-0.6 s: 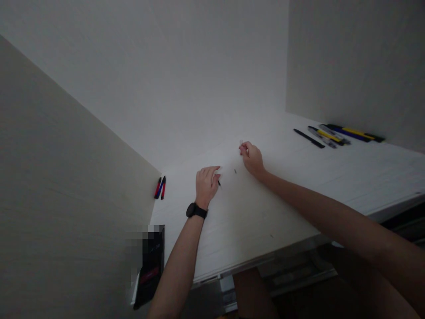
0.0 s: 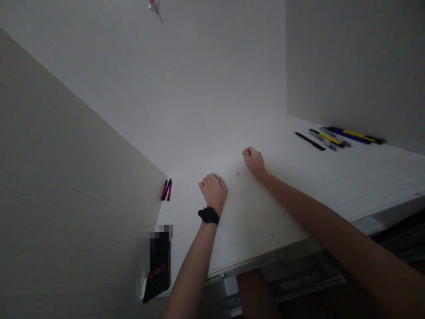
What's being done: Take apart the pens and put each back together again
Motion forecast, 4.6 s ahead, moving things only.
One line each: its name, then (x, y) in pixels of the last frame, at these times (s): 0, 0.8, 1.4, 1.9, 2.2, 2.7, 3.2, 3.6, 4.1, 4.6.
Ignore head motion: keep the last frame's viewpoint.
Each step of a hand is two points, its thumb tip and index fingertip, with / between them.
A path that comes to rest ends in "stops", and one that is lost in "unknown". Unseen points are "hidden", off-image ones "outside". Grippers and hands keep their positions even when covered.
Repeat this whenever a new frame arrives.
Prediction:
clear pen barrel: (246, 152) (243, 156) (223, 172) (225, 172) (237, 155) (242, 152) (240, 155) (234, 164) (233, 170) (233, 170)
black ink refill: (224, 180) (226, 176) (198, 173) (210, 171) (231, 145) (239, 140) (233, 144) (222, 158) (219, 170) (220, 170)
small pen spring: (238, 174) (238, 174) (238, 174) (238, 174) (238, 174) (227, 172) (217, 170) (209, 168) (207, 170) (213, 169)
left hand: (219, 177)/(217, 179) (222, 179)/(226, 179) (199, 174)/(199, 171) (211, 170)/(212, 169) (225, 173)/(224, 168) (237, 177)/(242, 176) (226, 175)/(231, 174) (205, 171)/(210, 169) (202, 171)/(205, 169) (208, 170)/(211, 168)
right hand: (245, 150)/(243, 154) (242, 151)/(240, 156) (223, 173)/(225, 175) (223, 172)/(223, 174) (233, 153)/(231, 156) (241, 148)/(238, 151) (237, 151)/(235, 154) (229, 162)/(228, 165) (228, 169)/(227, 171) (227, 170)/(227, 172)

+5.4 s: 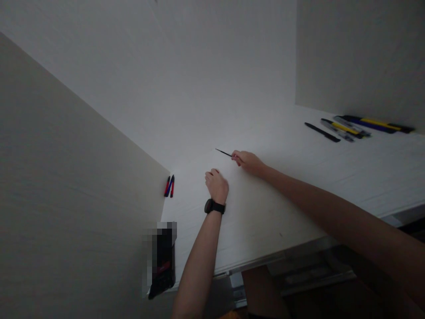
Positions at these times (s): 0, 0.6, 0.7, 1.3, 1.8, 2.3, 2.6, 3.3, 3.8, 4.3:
black ink refill: (225, 153) (225, 153) (224, 153) (223, 161) (221, 164) (221, 163) (221, 164) (224, 162) stops
clear pen tip section: hidden (215, 166) (214, 165) (204, 166) (207, 164) (208, 163) (208, 163) (217, 163) stops
left hand: (218, 178)/(219, 173) (215, 165)/(215, 163) (213, 165)/(214, 162) (197, 162)/(200, 163) (199, 160)/(202, 160) (201, 160)/(203, 160) (202, 159)/(204, 160) (219, 161)/(216, 163) (221, 163)/(218, 161) (212, 161)/(213, 162)
right hand: (234, 157)/(233, 160) (234, 156)/(233, 159) (234, 157)/(232, 159) (232, 161)/(232, 163) (230, 165)/(231, 166) (231, 164)/(231, 165) stops

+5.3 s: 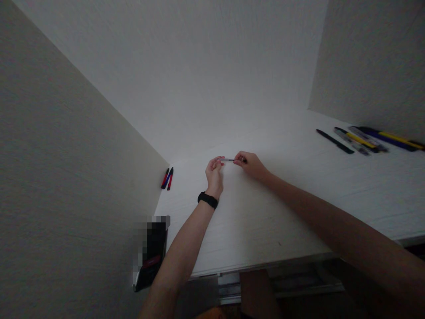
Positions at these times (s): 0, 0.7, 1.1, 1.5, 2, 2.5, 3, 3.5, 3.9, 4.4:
clear pen barrel: (236, 160) (235, 162) (235, 162) (236, 161) (237, 161) (236, 161) (235, 161) (234, 161) (264, 149) (314, 144)
clear pen tip section: (224, 159) (224, 160) (224, 160) (225, 160) (226, 160) (225, 159) (225, 160) (223, 161) (257, 144) (305, 140)
left hand: (221, 158)/(220, 158) (221, 159)/(220, 159) (221, 159)/(221, 160) (222, 160)/(222, 159) (225, 158)/(224, 161) (222, 157)/(223, 161) (223, 157)/(222, 162) (217, 157)/(221, 163) (228, 161)/(230, 174) (227, 163)/(232, 171)
right hand: (233, 161)/(235, 162) (233, 163)/(236, 162) (232, 162)/(236, 162) (234, 161)/(236, 165) (242, 147)/(238, 152) (240, 148)/(236, 154) (240, 147)/(234, 155) (235, 160)/(234, 163) (265, 149)/(265, 152) (313, 143)/(323, 142)

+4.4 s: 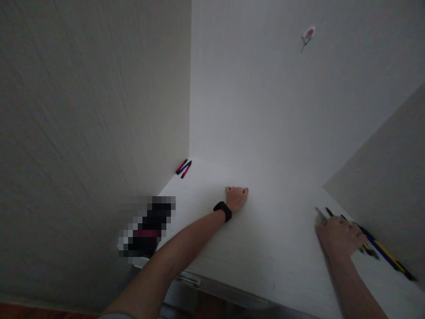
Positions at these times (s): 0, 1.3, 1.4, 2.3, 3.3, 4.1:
clear pen barrel: (324, 219) (332, 227) stops
red pen barrel: (185, 172) hidden hidden (243, 189) (244, 199) (244, 195)
black pen tip section: (190, 164) (190, 164) (190, 164) (237, 176) (235, 187) (234, 181)
left hand: (246, 188)/(245, 197) (187, 170)/(186, 168) (188, 170)/(186, 168) (247, 190)/(247, 189) (240, 181)/(242, 181) (241, 177)/(244, 180)
right hand: (325, 219)/(332, 222) (264, 199)/(263, 203) (264, 199)/(262, 203) (249, 196)/(249, 191) (247, 197)/(243, 196) (246, 195)/(243, 196)

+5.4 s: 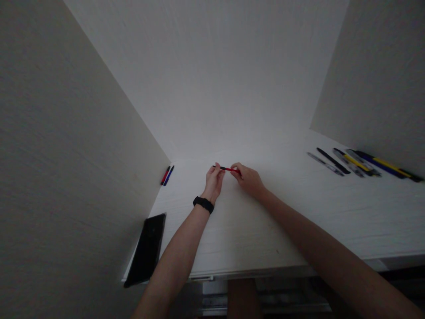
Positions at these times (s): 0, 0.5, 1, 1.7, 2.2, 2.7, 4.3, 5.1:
red pen barrel: (234, 171) (236, 170) (238, 170) (241, 170) (242, 169) (237, 173) (239, 176) (238, 181)
black pen tip section: (220, 167) (223, 166) (220, 167) (215, 170) (221, 176) hidden (222, 180) (222, 180)
thin dark ink refill: hidden hidden (231, 168) (232, 164) (233, 164) (228, 170) (220, 173) (234, 178)
left hand: (219, 161)/(219, 167) (221, 163)/(221, 165) (219, 162)/(217, 169) (209, 162)/(213, 169) (224, 175)/(224, 175) (218, 165)/(221, 169) (214, 163)/(219, 173) (215, 163)/(219, 173)
right hand: (233, 170)/(232, 171) (235, 171)/(234, 170) (239, 170)/(237, 170) (238, 166)/(237, 170) (239, 165)/(238, 170) (233, 170)/(233, 175) (228, 175)/(234, 180) (231, 179)/(238, 183)

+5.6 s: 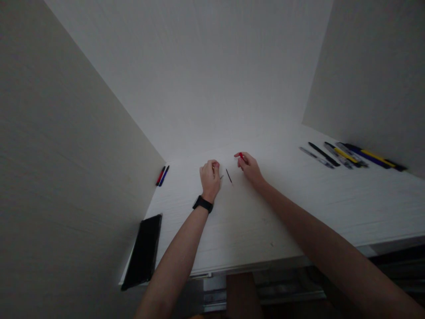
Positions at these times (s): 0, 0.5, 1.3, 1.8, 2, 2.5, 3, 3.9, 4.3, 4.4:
red pen barrel: (241, 156) (228, 169) (217, 169) (220, 175) (220, 175) (223, 170) (238, 166) (241, 167) (241, 165) (240, 163)
black pen clicker with clip: hidden (236, 172) (237, 163) (242, 169) (242, 170) stops
left hand: (217, 163)/(219, 165) (223, 165)/(225, 165) (206, 163)/(210, 169) (211, 165)/(214, 171) (210, 165)/(213, 171) (214, 165)/(219, 166) (218, 163)/(219, 160) (209, 162)/(213, 163) stops
right hand: (238, 157)/(234, 156) (224, 170)/(222, 172) (236, 166)/(237, 164) (242, 168)/(244, 164) (242, 168)/(245, 165) (229, 161)/(227, 163) (241, 155)/(240, 162) stops

